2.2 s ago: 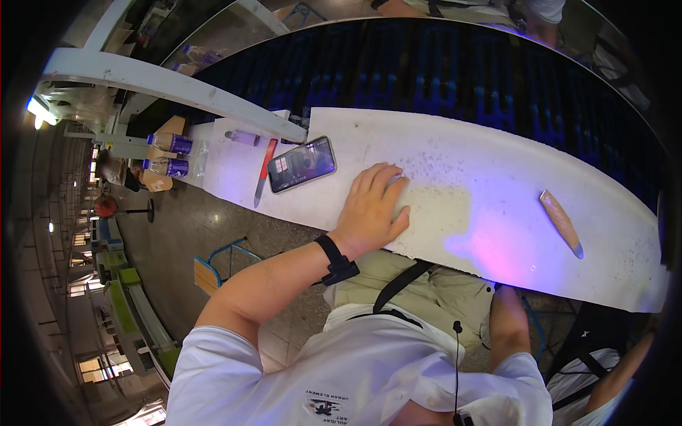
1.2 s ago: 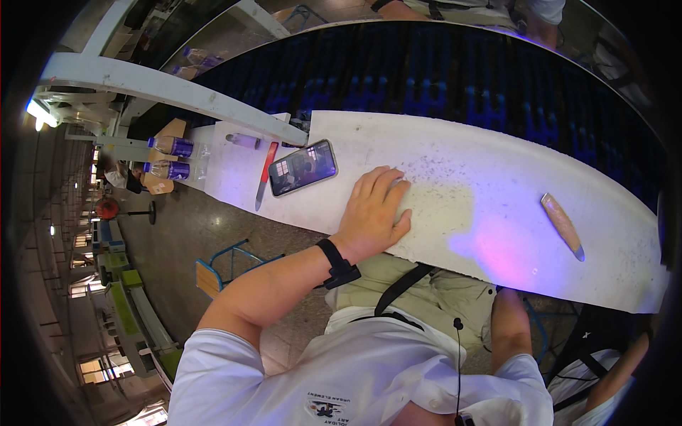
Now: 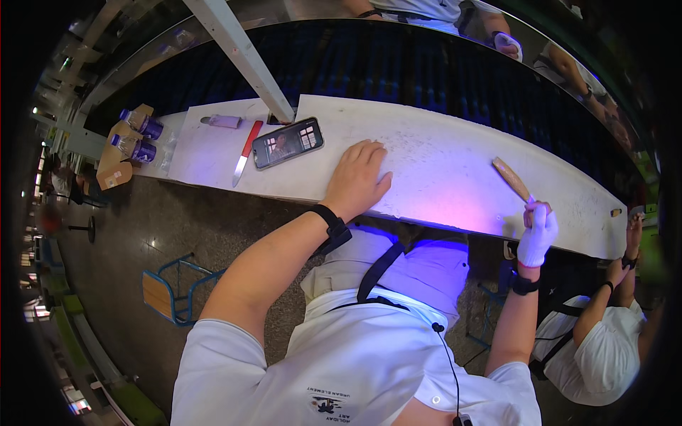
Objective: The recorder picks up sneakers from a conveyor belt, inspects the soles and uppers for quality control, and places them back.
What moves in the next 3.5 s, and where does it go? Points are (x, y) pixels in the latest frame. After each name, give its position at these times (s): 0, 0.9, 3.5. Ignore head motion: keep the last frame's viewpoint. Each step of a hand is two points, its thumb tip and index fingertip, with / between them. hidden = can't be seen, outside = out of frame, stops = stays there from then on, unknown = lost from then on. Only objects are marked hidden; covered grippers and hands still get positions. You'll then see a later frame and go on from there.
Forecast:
right hand: (535, 205)/(525, 209) (486, 182)/(487, 190) (486, 187)/(486, 197)

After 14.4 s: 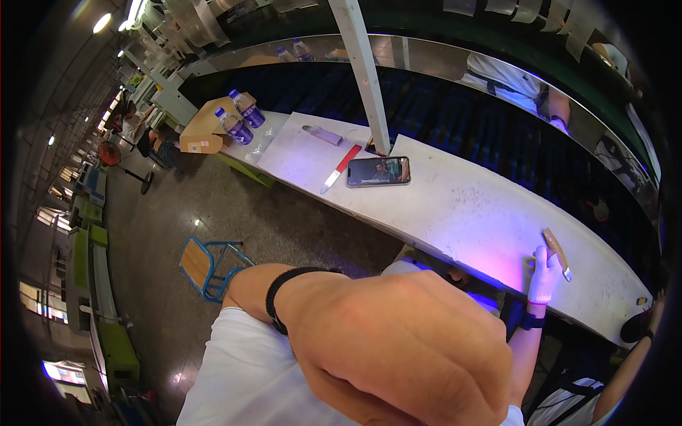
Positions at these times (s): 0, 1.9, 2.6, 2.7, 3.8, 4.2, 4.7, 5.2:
clear water bottle with purple label: (237, 130) (237, 130) (237, 130) (237, 130) (237, 130) (227, 139) (447, 261) (490, 293)
blue bottle cap: (220, 113) (220, 113) (220, 113) (220, 113) (220, 113) (195, 121) (474, 241) (521, 281)
left hand: outside/(429, 420) (245, 199)/(230, 191) (262, 183)/(246, 175) (265, 185)/(248, 179) (245, 132)/(238, 130) (225, 128)/(220, 125) (445, 274)/(447, 232) (476, 304)/(491, 271)
right hand: (541, 248)/(537, 257) (539, 249)/(538, 259) (542, 244)/(541, 255) (541, 246)/(541, 257) (521, 257)/(525, 266) (514, 250)/(521, 262) (470, 250)/(480, 242) (528, 272)/(523, 259)

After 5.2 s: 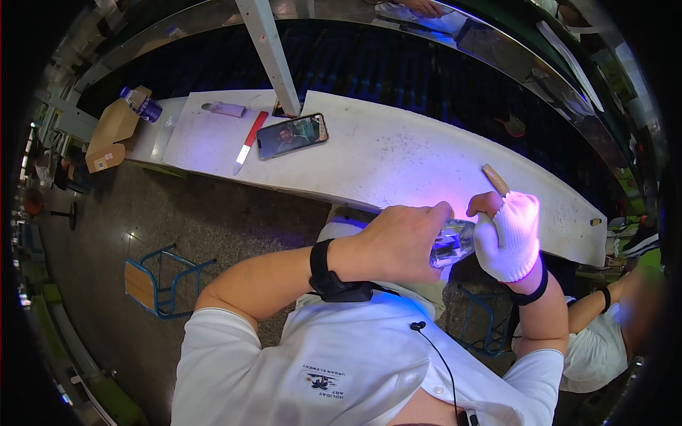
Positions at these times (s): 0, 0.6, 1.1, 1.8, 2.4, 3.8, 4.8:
clear water bottle with purple label: (442, 243) (480, 228) (473, 259) (378, 219) (445, 288) (556, 278) (431, 278)
blue bottle cap: (480, 234) hidden hidden (631, 183) (618, 210) (624, 258) (521, 288)
left hand: (431, 260)/(440, 223) (471, 247)/(479, 194) (466, 296)/(503, 237) (414, 253)/(431, 169) (505, 313)/(621, 335) unknown
right hand: (483, 221)/(476, 211) (512, 200)/(511, 184) (515, 258)/(505, 240) (653, 206)/(627, 144) (632, 229)/(611, 181) (597, 280)/(630, 236) (491, 309)/(514, 280)

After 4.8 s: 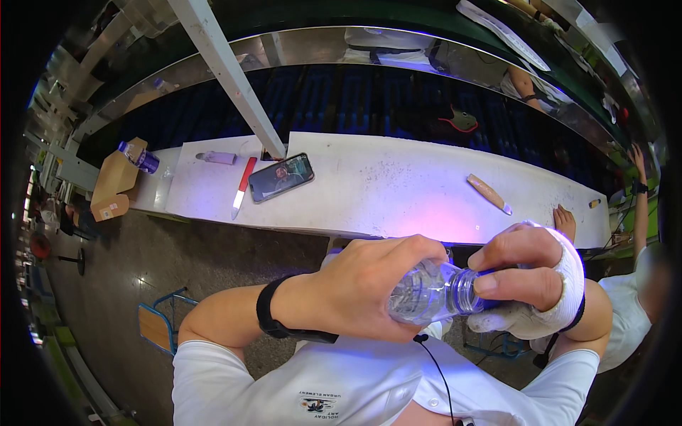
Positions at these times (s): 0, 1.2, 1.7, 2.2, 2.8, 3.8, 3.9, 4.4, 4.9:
clear water bottle with purple label: (416, 293) (424, 297) (380, 207) (179, 161) (180, 167) hidden hidden (187, 161) (187, 161)
blue bottle cap: (485, 290) (441, 291) (411, 192) (152, 141) (147, 149) hidden hidden (157, 142) (157, 142)
black sneaker upper with red trim: (450, 120) (450, 120) (450, 120) (450, 120) (450, 120) (446, 109) (456, 100) (414, 186) (396, 202)
white and black shoe sole: (504, 34) (504, 34) (504, 34) (504, 34) (504, 34) (505, 27) (503, 28) (500, 46) (528, 192)
left hand: (423, 314)/(445, 255) (421, 321)/(443, 274) (388, 217)/(375, 174) (190, 146)/(168, 146) (174, 166)/(147, 163) (397, 126)/(402, 102) (403, 121)/(400, 94) (395, 220)/(382, 187) (369, 274)/(392, 256)
right hand: (470, 314)/(475, 283) (473, 298)/(453, 284) (451, 225)/(446, 180) (490, 233)/(491, 224) (533, 75)/(541, 68) (484, 40)/(485, 34) (485, 40)/(485, 35) (502, 46)/(500, 38) (576, 227)/(581, 210)

